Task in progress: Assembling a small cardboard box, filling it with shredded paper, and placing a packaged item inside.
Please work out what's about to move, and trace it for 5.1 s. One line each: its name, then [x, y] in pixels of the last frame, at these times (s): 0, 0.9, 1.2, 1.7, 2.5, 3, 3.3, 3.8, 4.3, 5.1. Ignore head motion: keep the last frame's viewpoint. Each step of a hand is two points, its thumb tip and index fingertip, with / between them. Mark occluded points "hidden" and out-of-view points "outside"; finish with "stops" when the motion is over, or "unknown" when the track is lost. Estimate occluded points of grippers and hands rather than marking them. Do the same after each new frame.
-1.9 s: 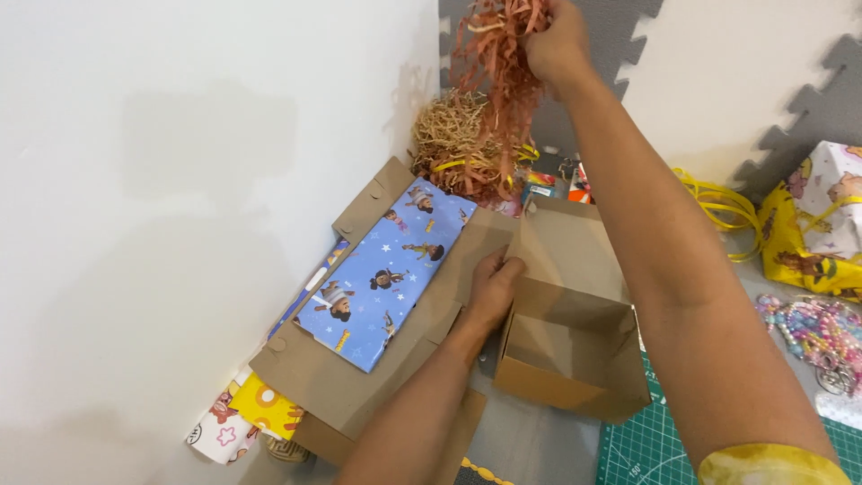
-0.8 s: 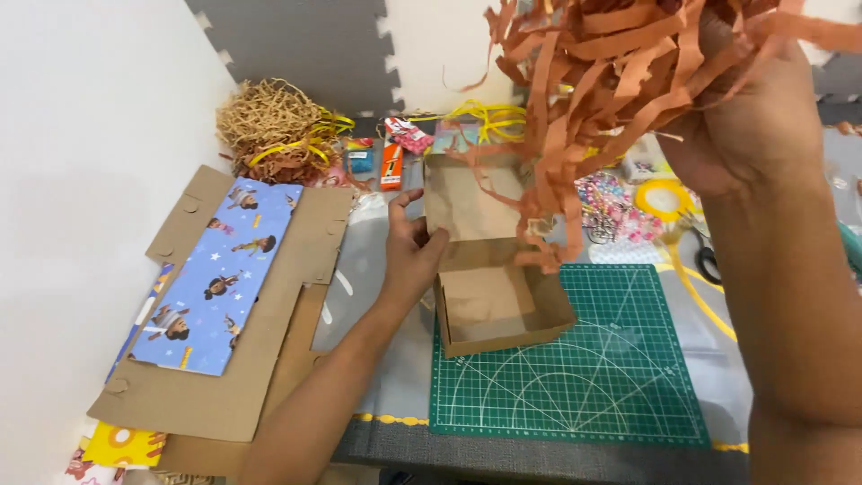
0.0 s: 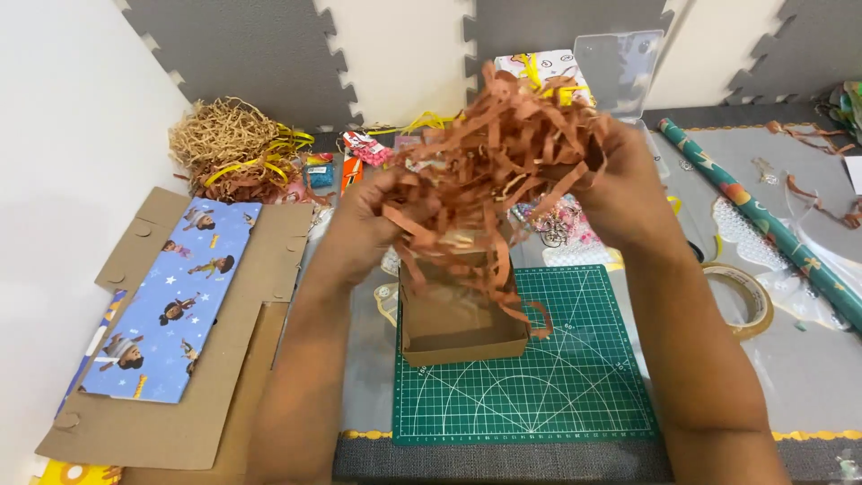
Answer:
bunch of rust-brown shredded paper: [488, 168] [412, 227] [398, 221] [440, 263] [461, 289] [455, 282] [465, 294] [462, 296] [459, 309] [479, 264]
left hand: [434, 209]/[431, 188] [399, 224]/[392, 177] [385, 210]/[394, 187] [435, 269]/[435, 234] [423, 308]/[431, 216] [400, 264]/[416, 255] [436, 283]/[444, 260] [457, 277]/[458, 242] [419, 334]/[434, 320] [443, 274]/[442, 284]
right hand: [508, 157]/[530, 150] [548, 283]/[553, 253] [539, 336]/[528, 328] [490, 238]/[484, 233] [481, 266]/[469, 240] [509, 247]/[507, 225] [468, 332]/[463, 252] [466, 321]/[481, 255] [468, 304]/[453, 278] [494, 258]/[492, 232]

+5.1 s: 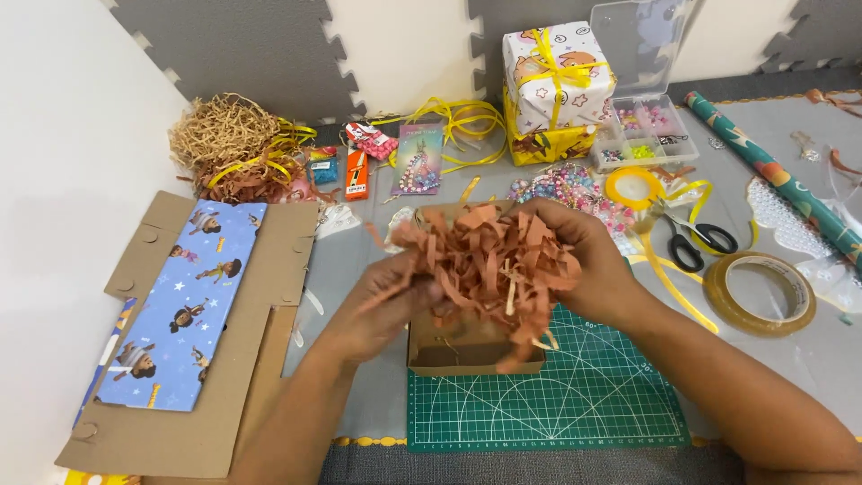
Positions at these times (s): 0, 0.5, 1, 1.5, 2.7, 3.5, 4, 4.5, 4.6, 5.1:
bunch of rust-brown shredded paper: [488, 269] [464, 312] [472, 292] [488, 272] [476, 294] [480, 315] [479, 313] [494, 323] [495, 323] [485, 328]
left hand: [449, 282]/[448, 291] [456, 303]/[454, 250] [487, 319]/[456, 252] [424, 290]/[433, 270] [443, 289]/[450, 271] [426, 324]/[466, 270] [484, 357]/[465, 250] [464, 364]/[500, 320] [478, 377]/[498, 310] [453, 329]/[459, 301]
right hand: [503, 262]/[500, 233] [486, 295]/[466, 268] [479, 355]/[475, 225] [509, 261]/[509, 233] [482, 322]/[460, 246] [497, 343]/[481, 248] [496, 368]/[466, 258] [555, 285]/[544, 223] [543, 285]/[529, 248] [485, 284]/[466, 290]

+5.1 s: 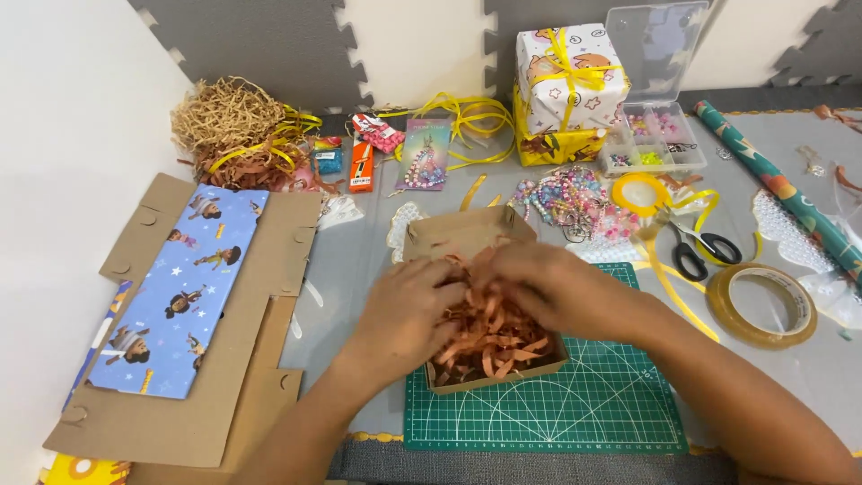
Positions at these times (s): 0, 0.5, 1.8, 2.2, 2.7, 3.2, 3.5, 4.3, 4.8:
small brown cardboard box: [485, 323] [485, 323] [478, 321] [479, 318] [479, 318] [479, 318] [479, 318] [435, 313] [436, 310]
bunch of rust-brown shredded paper: [488, 330] [483, 333] [466, 329] [467, 330] [479, 335] [481, 333] [472, 328] [437, 330] [437, 330]
left hand: [454, 330]/[462, 302] [478, 320]/[463, 292] [414, 293]/[416, 298] [455, 327]/[451, 331] [475, 350]/[465, 328] [463, 320]/[459, 301] [449, 320]/[430, 323] [358, 214]/[346, 227] [359, 213]/[393, 220]
right hand: [491, 286]/[472, 291] [507, 320]/[491, 312] [512, 338]/[489, 311] [474, 373]/[497, 344] [502, 330]/[492, 296] [502, 311]/[478, 294] [515, 343]/[510, 340] [505, 209]/[504, 206] [421, 163]/[457, 151]

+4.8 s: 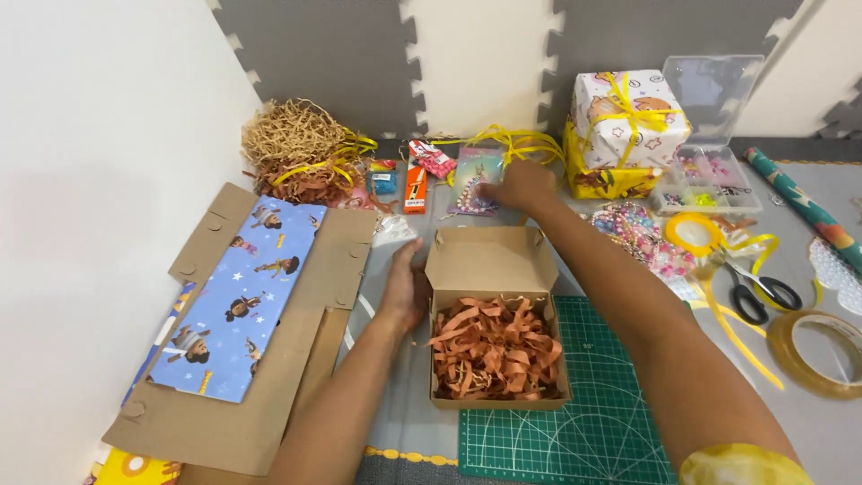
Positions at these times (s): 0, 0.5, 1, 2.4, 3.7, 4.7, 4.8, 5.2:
small brown cardboard box: [496, 337] [502, 341] [512, 364] [680, 354] [680, 354] [605, 377] [602, 380] [595, 383]
packaged beaded phone strap: [477, 182] [479, 176] [532, 162] [560, 335] [596, 367] [622, 365] [592, 379] [590, 377]
left hand: [420, 235]/[447, 244] [437, 244]/[425, 242] [453, 252]/[448, 247] [520, 270]/[522, 256] [554, 319]/[548, 311] [551, 450]/[524, 442] [536, 451]/[517, 431] [530, 452]/[513, 433]
right hand: [478, 191]/[511, 182] [486, 182]/[509, 171] [538, 181]/[544, 180] [586, 272]/[570, 267] [611, 318]/[633, 289] [583, 323]/[553, 323] [543, 343]/[520, 324] [542, 344]/[528, 331]

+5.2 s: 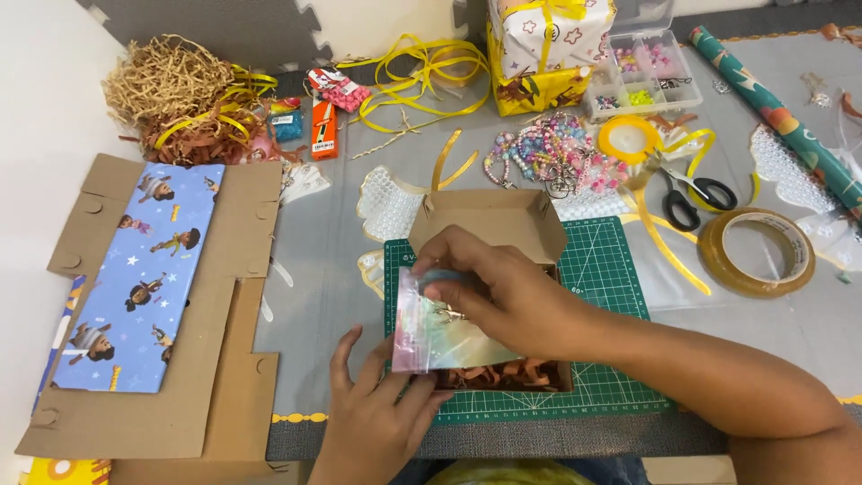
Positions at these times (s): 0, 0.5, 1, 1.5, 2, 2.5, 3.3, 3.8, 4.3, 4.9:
small brown cardboard box: [493, 321] [493, 324] [497, 324] [500, 320] [502, 317] [491, 273] [490, 266] [486, 269] [492, 262] [483, 255]
packaged beaded phone strap: [465, 323] [488, 344] [495, 340] [494, 335] [500, 329] [487, 283] [487, 283] [487, 283] hidden hidden
left hand: [450, 391]/[432, 376] [453, 391]/[438, 371] [447, 382]/[428, 377] [460, 395]/[456, 369] [469, 397]/[456, 337] [460, 343]/[449, 313] [410, 220]/[406, 198] [408, 243]/[408, 218] [406, 264]/[424, 222] [438, 329]/[439, 221]
right hand: [430, 288]/[418, 275] [438, 310]/[429, 296] [449, 312]/[436, 300] [463, 304]/[458, 305] [588, 190]/[581, 193] [570, 230]/[549, 195] [573, 229]/[560, 194] [563, 230]/[549, 200] [557, 241]/[535, 215] [551, 334]/[526, 224]

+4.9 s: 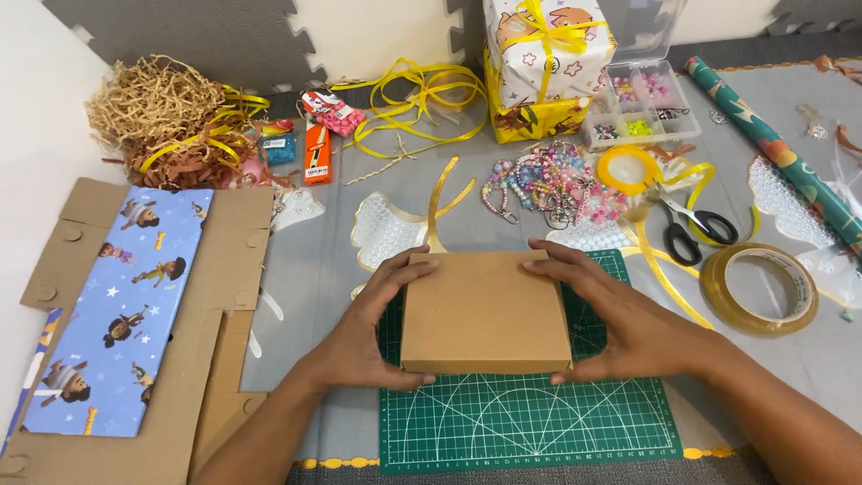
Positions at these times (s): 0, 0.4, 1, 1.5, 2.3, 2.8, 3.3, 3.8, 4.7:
small brown cardboard box: [485, 313] [478, 305] [473, 297] [474, 293] [477, 292] [467, 291] stops
left hand: [435, 379]/[437, 265] [432, 365]/[433, 263] [428, 361]/[428, 268] [499, 342]/[514, 310] [521, 345]/[532, 325] [446, 291]/[449, 254] [428, 327]/[436, 224] [411, 333]/[416, 222] [417, 345]/[407, 213]
right hand: [553, 384]/[526, 267] [546, 370]/[525, 262] [538, 358]/[526, 258] [533, 357]/[527, 257] [542, 338]/[540, 239] [535, 363]/[536, 237] [534, 353]/[523, 255] [537, 348]/[522, 255] [506, 349]/[517, 267]

